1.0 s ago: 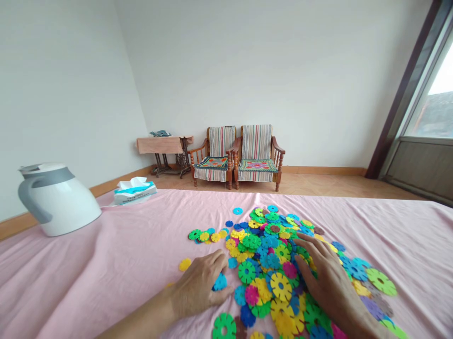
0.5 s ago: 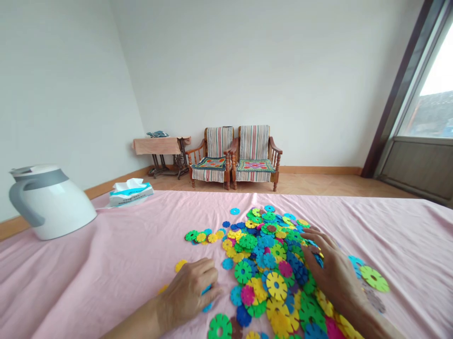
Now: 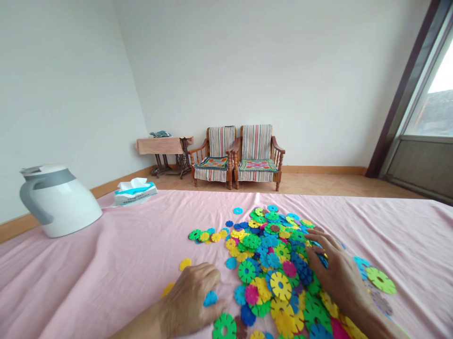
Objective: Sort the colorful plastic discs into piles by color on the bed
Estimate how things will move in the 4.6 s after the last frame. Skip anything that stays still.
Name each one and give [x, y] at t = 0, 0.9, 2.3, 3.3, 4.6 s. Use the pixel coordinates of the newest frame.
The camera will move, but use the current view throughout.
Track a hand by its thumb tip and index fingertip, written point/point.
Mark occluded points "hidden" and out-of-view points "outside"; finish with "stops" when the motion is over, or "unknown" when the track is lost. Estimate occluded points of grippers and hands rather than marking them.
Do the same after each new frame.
left hand: [222, 300]/[211, 298] [278, 221]/[276, 230] [176, 315]/[179, 307] [225, 231]/[224, 230] [250, 225]/[244, 232]
right hand: [309, 247]/[303, 238] [318, 241]/[314, 235] [315, 245]/[312, 237] stops

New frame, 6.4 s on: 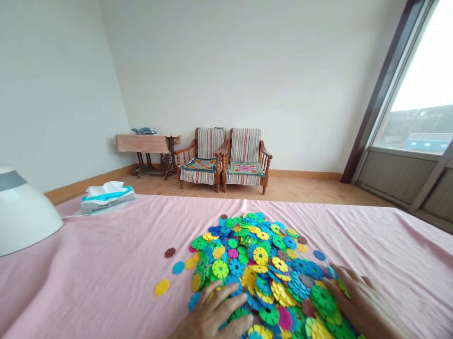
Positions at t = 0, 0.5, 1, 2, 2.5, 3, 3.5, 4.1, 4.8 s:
pile of colorful plastic discs: [260, 273] [244, 258] [237, 257] [239, 261] [244, 266] [243, 270] [244, 281] [243, 285] [238, 276]
left hand: outside/[256, 324] [224, 301]/[232, 283] unknown
right hand: [324, 280]/[324, 267] [254, 227]/[255, 221] [242, 250]/[240, 237] [261, 260]/[252, 256] [280, 245]/[272, 236] [274, 256]/[268, 243] [262, 267]/[263, 247] [268, 273]/[259, 257] [273, 281]/[260, 273]

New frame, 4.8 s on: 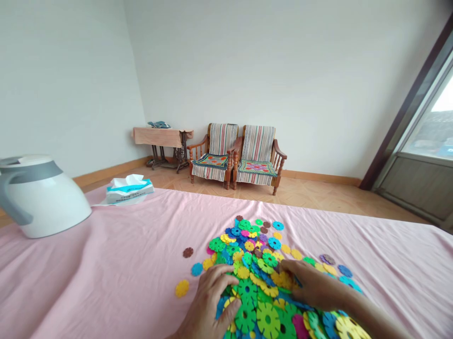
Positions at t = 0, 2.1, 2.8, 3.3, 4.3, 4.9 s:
pile of colorful plastic discs: [260, 283] [282, 304] [269, 296] [253, 282] [248, 279] [245, 276]
left hand: [239, 300]/[239, 287] outside [234, 290]/[249, 262] outside [232, 290]/[238, 276] [231, 290]/[240, 271]
right hand: [297, 294]/[282, 282] outside/[306, 301] [307, 259]/[306, 242] [303, 279]/[304, 258] [280, 238]/[275, 239] [254, 234]/[255, 230]

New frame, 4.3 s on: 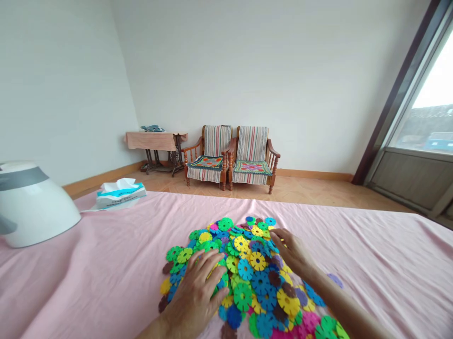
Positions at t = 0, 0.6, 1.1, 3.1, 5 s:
pile of colorful plastic discs: [239, 275] [236, 273] [236, 280] [241, 288] [228, 284]
left hand: [223, 286]/[228, 273] [221, 287]/[230, 267] [226, 289]/[231, 263] [227, 291]/[230, 267] outside
right hand: [270, 233]/[266, 235] [245, 231]/[248, 228] [266, 241]/[268, 231] unknown

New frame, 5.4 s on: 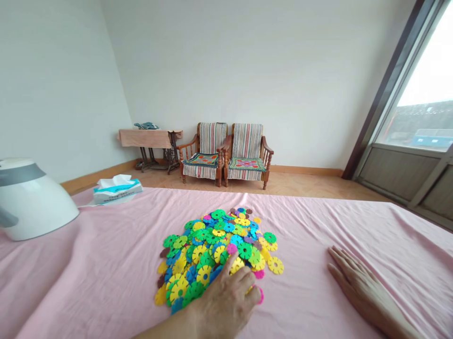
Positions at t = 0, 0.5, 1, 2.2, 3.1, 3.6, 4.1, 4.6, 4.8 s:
pile of colorful plastic discs: [214, 258] [208, 252] [204, 255] [209, 259] [207, 261] [208, 261] [210, 263] stops
left hand: [255, 305]/[257, 298] [242, 260]/[242, 252] [278, 259]/[275, 243] [251, 231]/[249, 225] [264, 256]/[263, 249] [251, 228]/[249, 228] [235, 232]/[239, 233] [211, 242]/[213, 248] [207, 250]/[208, 258]
right hand: [331, 269]/[330, 251] [330, 269]/[330, 251] [331, 269]/[330, 251] [332, 270]/[330, 252] [332, 272]/[329, 253] [333, 272]/[331, 255] [333, 271]/[330, 254] [331, 269]/[330, 255] [308, 257]/[306, 253]

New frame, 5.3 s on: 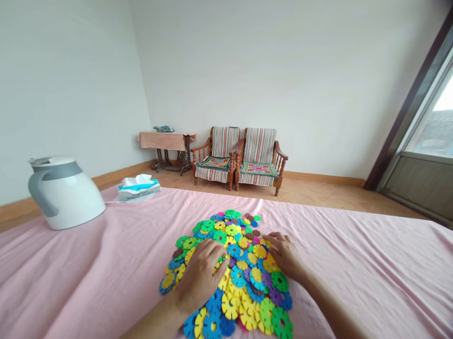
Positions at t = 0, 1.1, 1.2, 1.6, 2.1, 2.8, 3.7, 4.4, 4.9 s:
yellow plastic disc: [267, 243] [333, 240] [337, 240] [339, 242] [339, 242] [339, 242] hidden hidden hidden
yellow plastic disc: [272, 265] [272, 265] [272, 265] [272, 265] [272, 266] [275, 266] [340, 243] stops
yellow plastic disc: [260, 251] [260, 251] [260, 251] [260, 251] [260, 251] [260, 251] [260, 251] [262, 254] [306, 239]
right hand: [272, 249]/[261, 238] [338, 241]/[335, 238] [344, 243]/[342, 239] [302, 251]/[300, 254] [278, 270]/[277, 263] [278, 274]/[273, 265] [348, 242]/[349, 240] [264, 256]/[260, 250] [306, 236]/[306, 239]

